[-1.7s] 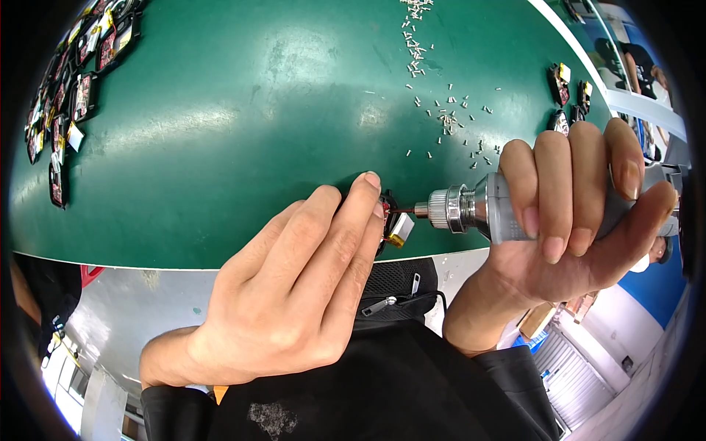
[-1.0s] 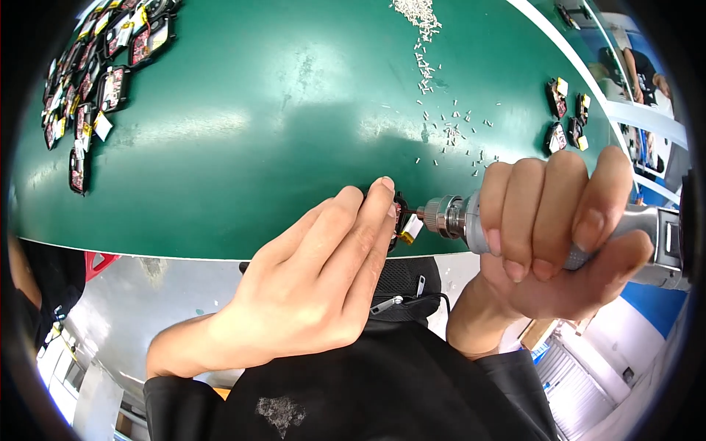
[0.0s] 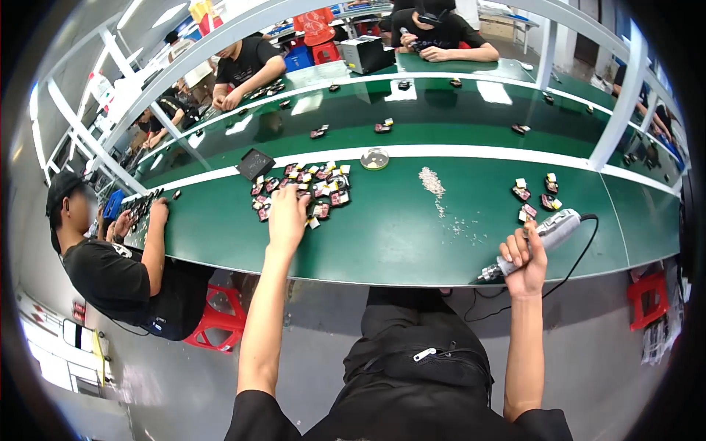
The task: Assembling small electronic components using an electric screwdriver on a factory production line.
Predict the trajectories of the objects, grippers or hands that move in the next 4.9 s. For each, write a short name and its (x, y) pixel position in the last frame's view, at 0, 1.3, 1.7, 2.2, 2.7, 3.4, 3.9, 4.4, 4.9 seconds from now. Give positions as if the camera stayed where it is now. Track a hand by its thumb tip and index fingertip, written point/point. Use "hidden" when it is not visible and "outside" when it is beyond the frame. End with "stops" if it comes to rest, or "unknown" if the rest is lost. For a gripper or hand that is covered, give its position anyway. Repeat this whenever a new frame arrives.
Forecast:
grey electric screwdriver: (534, 245) (532, 256) (531, 259) (536, 259) (517, 233) (534, 231) (531, 248) (531, 243) (526, 244)
black module with red board and battery: hidden (305, 135) (305, 135) (305, 135) (305, 135) (305, 135) (305, 135) (266, 145) (399, 236)
left hand: (308, 199)/(299, 189) (433, 227)/(430, 225) (437, 226)/(440, 221) (437, 245)/(439, 258) (439, 250)/(446, 263) (464, 257)/(463, 262) (310, 151)/(301, 145) (269, 150)/(264, 145) (381, 252)/(404, 230)
right hand: (535, 230)/(531, 229) (539, 233)/(532, 233) (542, 236)/(535, 237) (555, 236)/(545, 238) (549, 210)/(536, 213) (559, 216)/(547, 219) (544, 232)/(540, 237) (533, 235)/(531, 243) (541, 227)/(536, 234)

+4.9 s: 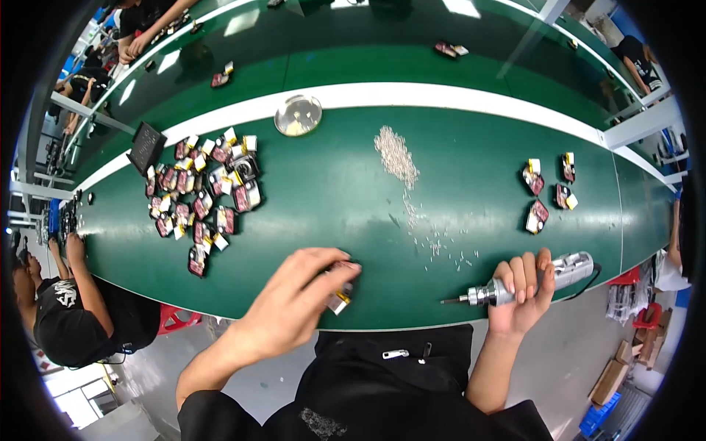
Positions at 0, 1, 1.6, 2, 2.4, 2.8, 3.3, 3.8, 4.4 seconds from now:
grey electric screwdriver: (529, 281) (454, 346) (474, 348) (509, 313) (498, 302) (495, 306) (519, 331) (540, 299) (544, 298)
black module with red board and battery: (340, 291) (410, 311) (414, 315) (417, 320) (421, 322) (416, 319) (413, 324) (266, 280) (143, 220)
left hand: (318, 291)/(348, 264) (389, 316)/(406, 299) (393, 324)/(404, 305) (386, 333)/(402, 310) (391, 334)/(404, 310) (385, 338)/(402, 310) (386, 340)/(407, 316) (343, 235)/(351, 207) (388, 198)/(397, 193)
right hand: (555, 264)/(545, 270) (427, 343)/(430, 343) (461, 351)/(459, 345) (566, 300)/(527, 303) (554, 285)/(515, 293) (489, 321)/(483, 307) (474, 380)/(481, 356) (544, 292)/(533, 295) (542, 291)/(533, 295)

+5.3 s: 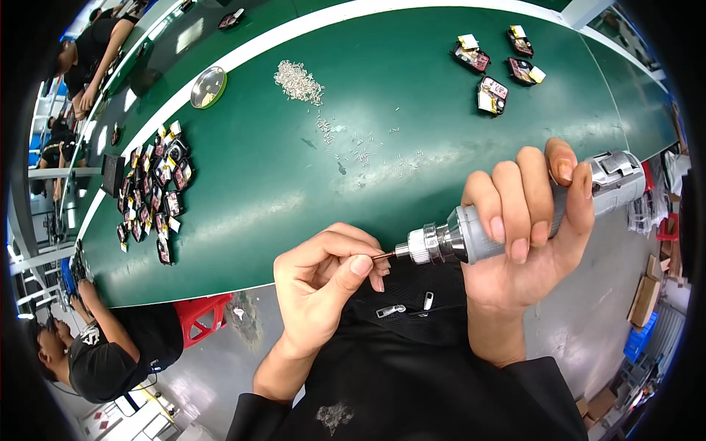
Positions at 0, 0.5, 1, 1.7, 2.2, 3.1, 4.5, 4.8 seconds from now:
grey electric screwdriver: (529, 214) (526, 205) (515, 182) (545, 167) (522, 171) (405, 266) (355, 172) (520, 170)
black module with red board and battery: (116, 133) (116, 133) (116, 133) (107, 153) (234, 205) (347, 233) (349, 239) (260, 229)
left hand: (369, 260)/(378, 254) (383, 252)/(383, 246) (395, 238)/(389, 218) (114, 151)/(105, 154) (234, 218)/(226, 179) (334, 261)/(335, 225) (331, 268)/(339, 233) (256, 247)/(244, 218)
right hand: (594, 168)/(570, 180) (582, 162)/(561, 172) (554, 141)/(540, 155) (569, 142)/(564, 148) (555, 130)/(543, 143) (376, 267)/(372, 268) (331, 244)/(348, 199) (587, 209)/(528, 185)

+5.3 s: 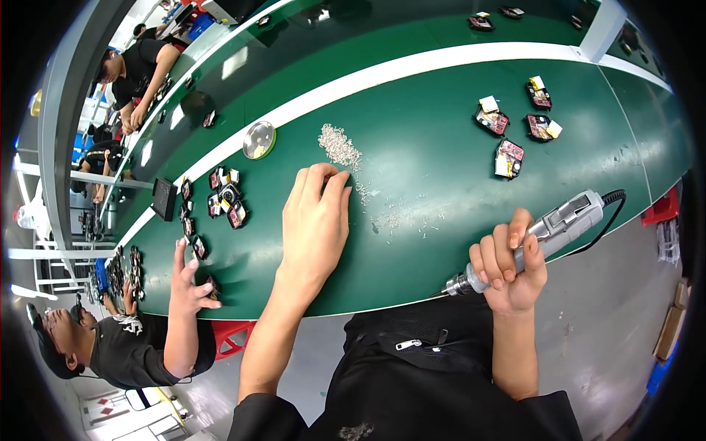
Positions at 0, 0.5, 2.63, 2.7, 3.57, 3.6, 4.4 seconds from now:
grey electric screwdriver: (529, 245) (531, 241) (534, 220) (534, 220) (450, 266) (442, 271) (438, 294)
black module with red board and battery: (210, 118) (210, 118) (210, 118) (210, 118) (327, 257) (328, 257) (356, 285)
left hand: (346, 193)/(343, 178) (347, 177)/(349, 169) (293, 167)/(279, 145) (233, 145)/(216, 131) (321, 275)/(328, 245) (327, 277)/(333, 246) (366, 310)/(366, 284)
right hand: (538, 234)/(517, 245) (536, 237)/(515, 247) (562, 189)/(548, 200) (562, 190)/(549, 203) (453, 251)/(446, 264) (439, 263)/(433, 274) (464, 302)/(431, 297)

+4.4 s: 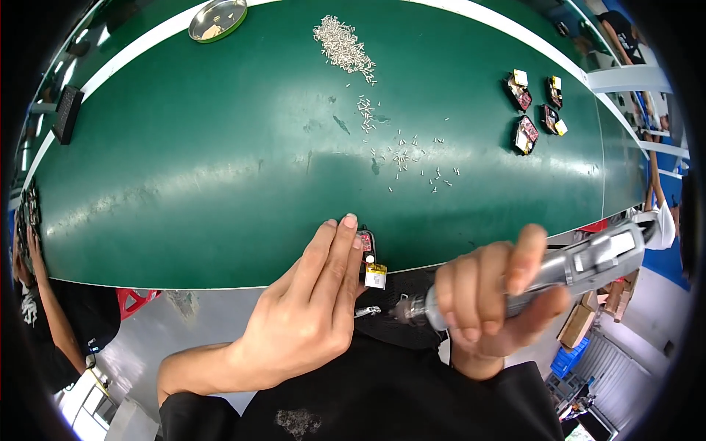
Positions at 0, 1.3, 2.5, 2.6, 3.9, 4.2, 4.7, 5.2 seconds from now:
grey electric screwdriver: (524, 280) (557, 240) (551, 240) (559, 244) (564, 240) (566, 226) (550, 230) (530, 220)
black module with red board and battery: (366, 254) (364, 255) (62, 175) stops
black module with red board and battery: hidden hidden hidden hidden outside outside outside (337, 185)
left hand: (337, 279)/(347, 244) (335, 288)/(346, 251) (356, 214)/(361, 215) (371, 220)/(377, 220) (423, 263)/(424, 262) (444, 202)/(455, 179) outside (307, 205)/(320, 164)
right hand: (566, 292)/(509, 282) (465, 355)/(460, 286) (572, 227)/(558, 231) (586, 231)/(571, 235) (591, 224)/(576, 227) (581, 211)/(569, 216) (562, 213)/(549, 220) (510, 209)/(504, 223)

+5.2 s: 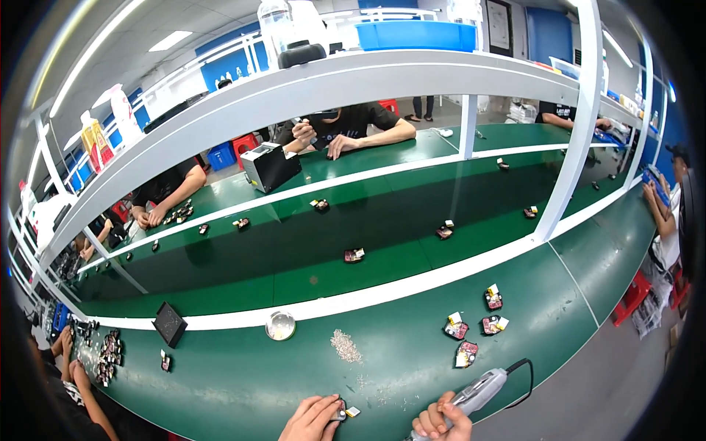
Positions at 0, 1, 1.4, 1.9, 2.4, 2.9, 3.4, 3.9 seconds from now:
grey electric screwdriver: (463, 404) outside (430, 424) (404, 416) (377, 425) (461, 413) (483, 404) (484, 407)
black module with red board and battery: (340, 412) outside (372, 440) (369, 440) outside (283, 418) (185, 379) (185, 379)
left hand: (334, 421)/(338, 404) outside/(365, 439) outside/(365, 439) outside/(363, 440) outside/(362, 440) (284, 435)/(279, 417) (343, 377)/(346, 366) (342, 373)/(349, 365)
right hand: (444, 404)/(444, 412) outside (443, 424)/(426, 424) (423, 406)/(404, 408) (361, 437)/(374, 426) (475, 419)/(461, 416) (487, 394)/(479, 401) (485, 399)/(478, 405)

